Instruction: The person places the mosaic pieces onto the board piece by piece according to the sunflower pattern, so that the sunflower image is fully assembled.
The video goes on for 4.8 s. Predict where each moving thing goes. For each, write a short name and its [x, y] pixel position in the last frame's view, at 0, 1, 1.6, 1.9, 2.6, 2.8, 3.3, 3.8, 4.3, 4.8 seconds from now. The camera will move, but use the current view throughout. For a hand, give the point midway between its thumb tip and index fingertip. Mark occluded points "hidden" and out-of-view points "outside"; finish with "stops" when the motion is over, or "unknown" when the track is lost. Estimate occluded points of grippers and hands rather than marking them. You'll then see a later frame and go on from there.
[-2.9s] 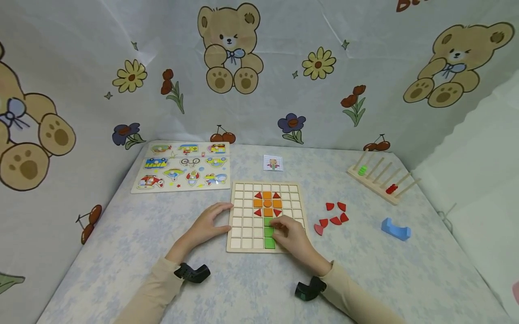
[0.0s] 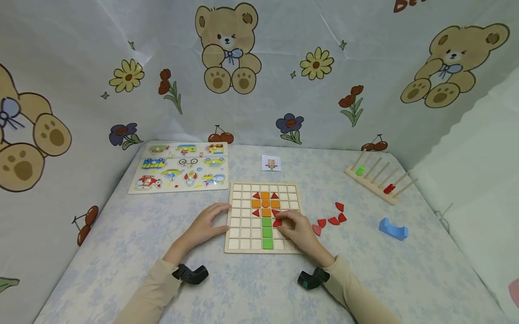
red quarter-circle mosaic piece: [340, 206] [335, 207] [328, 215] [325, 213] [292, 220] [291, 221] [287, 223] stops
red quarter-circle mosaic piece: [322, 222] [322, 222] [322, 222] [322, 222] [322, 222] [322, 222] [322, 222] [322, 222] [310, 222] [309, 220]
right hand: [280, 222] [336, 205] [333, 207] [328, 210] [293, 218] [289, 222] [308, 217] [321, 222] [304, 220] [309, 219]

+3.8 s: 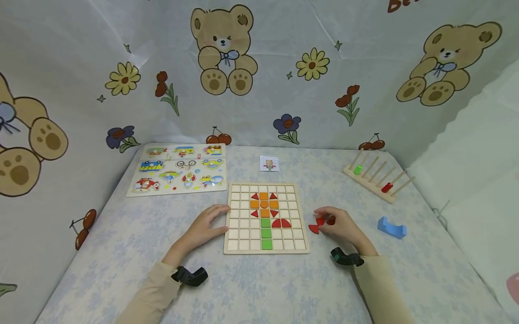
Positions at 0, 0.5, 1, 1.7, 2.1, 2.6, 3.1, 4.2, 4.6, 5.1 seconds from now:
red quarter-circle mosaic piece: [320, 221] [308, 221] [308, 220] [277, 234] stops
red quarter-circle mosaic piece: [314, 229] [314, 229] [314, 229] [314, 229] [314, 229] [313, 227] [313, 226] [273, 221] [246, 222] [245, 224]
right hand: [320, 222] [302, 219] [307, 219] [278, 233] [277, 234] [306, 223] [314, 226] [274, 219] [244, 220] [255, 221]

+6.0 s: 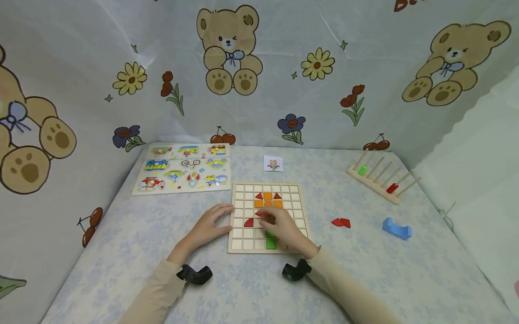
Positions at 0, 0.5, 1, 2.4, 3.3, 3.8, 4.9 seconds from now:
red quarter-circle mosaic piece: [337, 222] [337, 222] [335, 219] [259, 222] stops
red quarter-circle mosaic piece: [345, 222] [345, 222] [345, 222] [345, 222] [341, 222] [338, 222] [317, 220]
right hand: [262, 218] [341, 215] [334, 217] [256, 221] [324, 214] [339, 218] [316, 220]

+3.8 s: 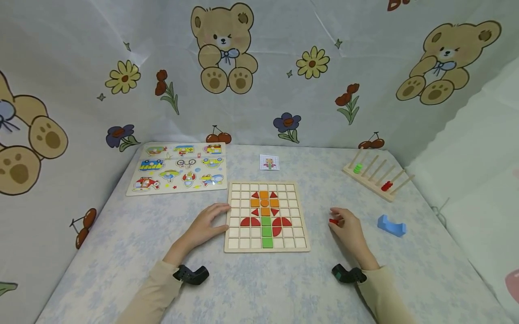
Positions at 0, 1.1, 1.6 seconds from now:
red quarter-circle mosaic piece: [334, 221] [313, 219] [261, 226]
right hand: [335, 216] [312, 219] [255, 228]

